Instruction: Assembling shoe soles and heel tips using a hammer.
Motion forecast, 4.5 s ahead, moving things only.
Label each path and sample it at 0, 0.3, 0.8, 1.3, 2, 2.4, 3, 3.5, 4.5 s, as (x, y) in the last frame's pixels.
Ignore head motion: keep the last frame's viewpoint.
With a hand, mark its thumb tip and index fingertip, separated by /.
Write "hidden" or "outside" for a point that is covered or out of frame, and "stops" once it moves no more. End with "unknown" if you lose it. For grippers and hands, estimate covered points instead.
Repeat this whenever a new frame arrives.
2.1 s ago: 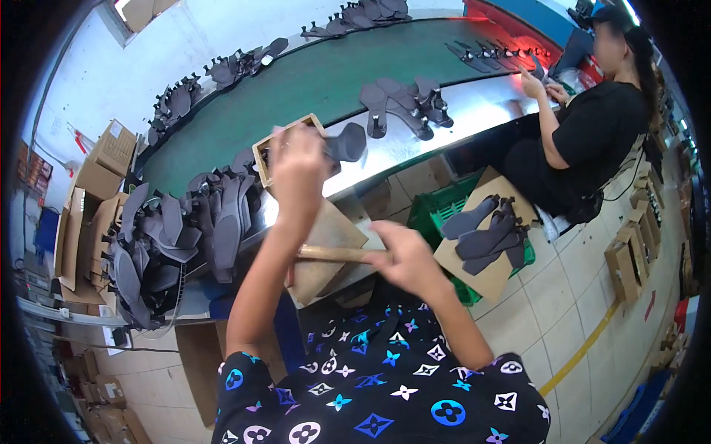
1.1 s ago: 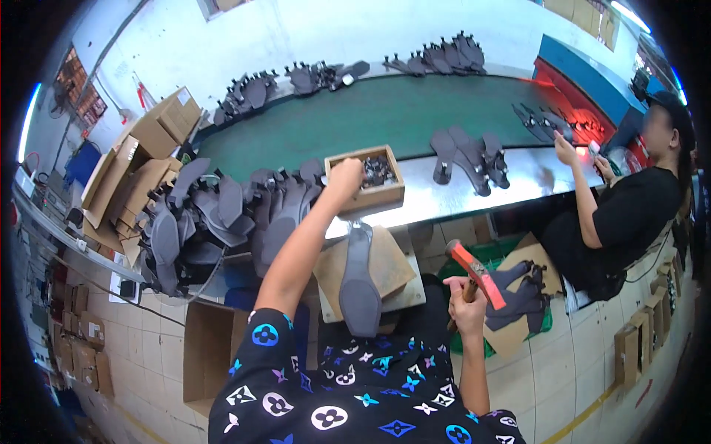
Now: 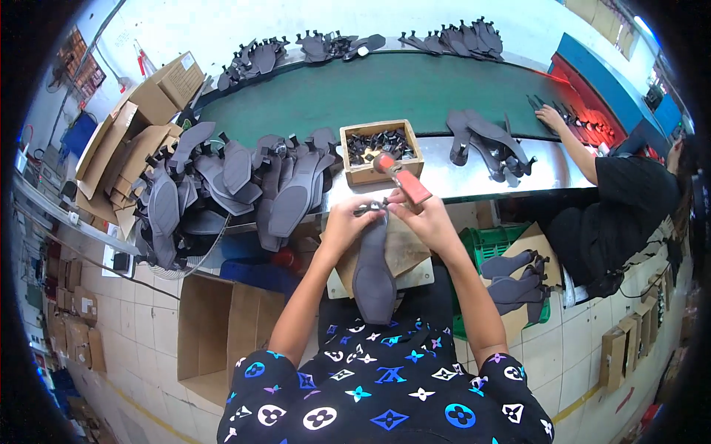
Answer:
red-headed hammer with wooden handle: (407, 186) (389, 207) (380, 222) (425, 222) (484, 264) (408, 221) (393, 254) stops
dark grey heeled shoe sole: (373, 266) (385, 278) (387, 285) (386, 278) (389, 280) (383, 327) (370, 382) (369, 391) (447, 370)
small black heel tip: (380, 204) (377, 215) (379, 218) (381, 221) (382, 221) (382, 261) (416, 356) (429, 375) (490, 323)
left hand: (378, 215)/(374, 203) (378, 226)/(374, 213) (378, 233)/(374, 217) (380, 230)/(380, 217) (385, 241)/(368, 192) (379, 280)/(375, 280) (397, 372)/(415, 374) (405, 388)/(418, 391) (476, 340)/(477, 330)
right hand: (393, 207)/(394, 195) (386, 221)/(383, 204) (398, 229)/(382, 212) (411, 249)/(414, 231) (424, 271)/(425, 248) (419, 239)/(420, 212) (422, 364)/(407, 343) (421, 386)/(417, 359) (482, 335)/(482, 304)

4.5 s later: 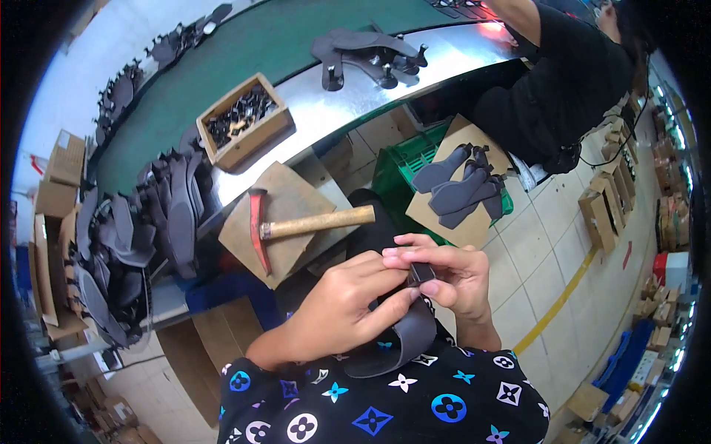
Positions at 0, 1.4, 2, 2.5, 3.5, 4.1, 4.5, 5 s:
red-headed hammer with wooden handle: (294, 226) (294, 226) (322, 215) (426, 229) (420, 173) (396, 161) (386, 148) (367, 150)
dark grey heeled shoe sole: (398, 339) (179, 216) stops
dark grey heeled shoe sole: hidden (292, 26) (237, 265) (263, 205) (263, 205) (263, 205) (283, 203) (283, 203)
small black heel tip: hidden hidden hidden hidden hidden (313, 227) (331, 219) (328, 221)
left hand: (411, 300)/(410, 285) (242, 217)/(194, 180) (245, 217)/(225, 199) (259, 142)/(254, 120) (228, 124)/(220, 109) (277, 213)/(266, 199) (275, 143)/(267, 131) (261, 142)/(263, 131)
right hand: (419, 288)/(400, 254) (338, 57)/(329, 49) (344, 230)/(360, 209) (404, 247)/(407, 250) (371, 198)/(363, 195) (328, 232)/(320, 217) (344, 225)/(342, 208) (350, 209)/(331, 213)

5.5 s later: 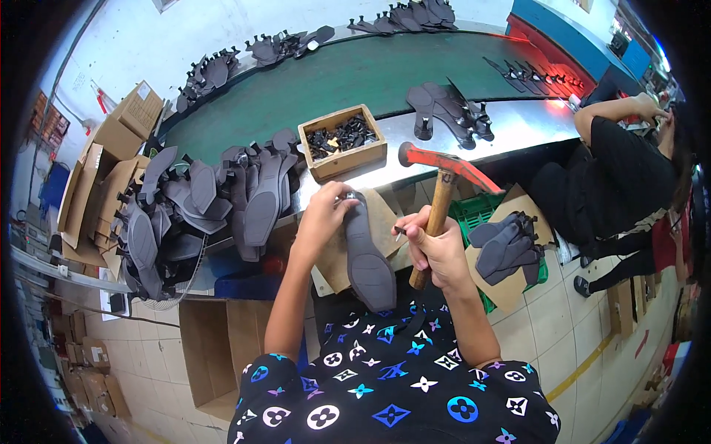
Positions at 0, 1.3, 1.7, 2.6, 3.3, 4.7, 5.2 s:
red-headed hammer with wooden handle: (443, 191) (376, 180) (383, 212) (377, 203) (369, 239) (369, 239) (412, 200)
dark grey heeled shoe sole: (367, 255) (373, 265) (374, 268) (376, 311) (393, 358) (406, 359) (376, 289)
small black heel tip: (399, 231) (360, 208) (359, 209) (376, 260) (415, 311) (413, 305) (332, 223)
left hand: (355, 201)/(350, 189) (360, 217)/(359, 204) (359, 220)/(361, 206) (377, 277)/(372, 274) (413, 328)/(427, 333) (414, 323)/(427, 335) (346, 236)/(347, 223)
right hand: (416, 224)/(411, 231) (377, 224)/(378, 201) (395, 249)/(393, 216) (402, 227)/(396, 197) (439, 292)/(398, 311) (414, 283)/(385, 263) (418, 238)/(419, 230)

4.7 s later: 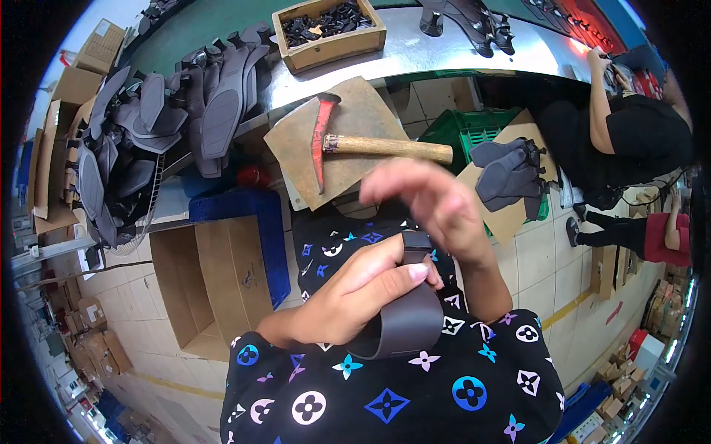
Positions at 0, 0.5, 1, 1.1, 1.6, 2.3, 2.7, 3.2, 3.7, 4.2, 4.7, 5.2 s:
red-headed hammer with wooden handle: (361, 145) (416, 101) (602, 183) (378, 128) (341, 142) (372, 162) (372, 162) (372, 162) (373, 158) (492, 187) (495, 139) (448, 65)
dark grey heeled shoe sole: (405, 320) (373, 207) (376, 168) (378, 170) (395, 314) (244, 88) (237, 74) (236, 64) stops
dark grey heeled shoe sole: (492, 20) (492, 20) (492, 20) (492, 20) (492, 20) (492, 20) (477, 19) outside (305, 181) (352, 163) stops
small black heel tip: (417, 241) (308, 123) (333, 108) (337, 121) (380, 251) hidden hidden hidden hidden hidden hidden hidden
left hand: (417, 268)/(431, 281) (327, 140)/(329, 124) (342, 131)/(324, 99) (339, 134)/(324, 107) (374, 292)/(386, 284) (153, 123)/(159, 120) (219, 120)/(177, 113) (364, 61)/(303, 0) (290, 128)/(243, 104) (315, 35)/(315, 25) (329, 29)/(327, 20) (356, 109)/(329, 75)
right hand: (425, 214)/(381, 179) (420, 149)/(422, 139) (452, 184)/(452, 168) (411, 172)/(411, 150) (382, 159)/(375, 132) (494, 54)/(494, 48) (504, 31)/(502, 25) outside (383, 179)/(405, 154) (469, 193)/(465, 214) (461, 142)/(452, 146) (388, 118)/(384, 105)

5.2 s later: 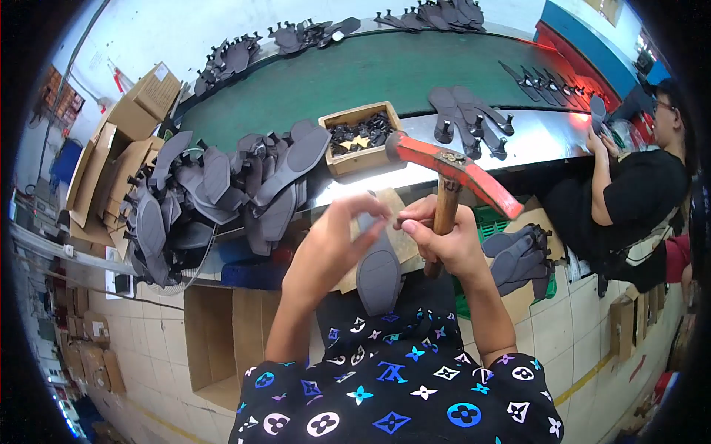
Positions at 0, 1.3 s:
red-headed hammer with wooden handle: (449, 189) (408, 202)
small black heel tip: (399, 221) (372, 209)

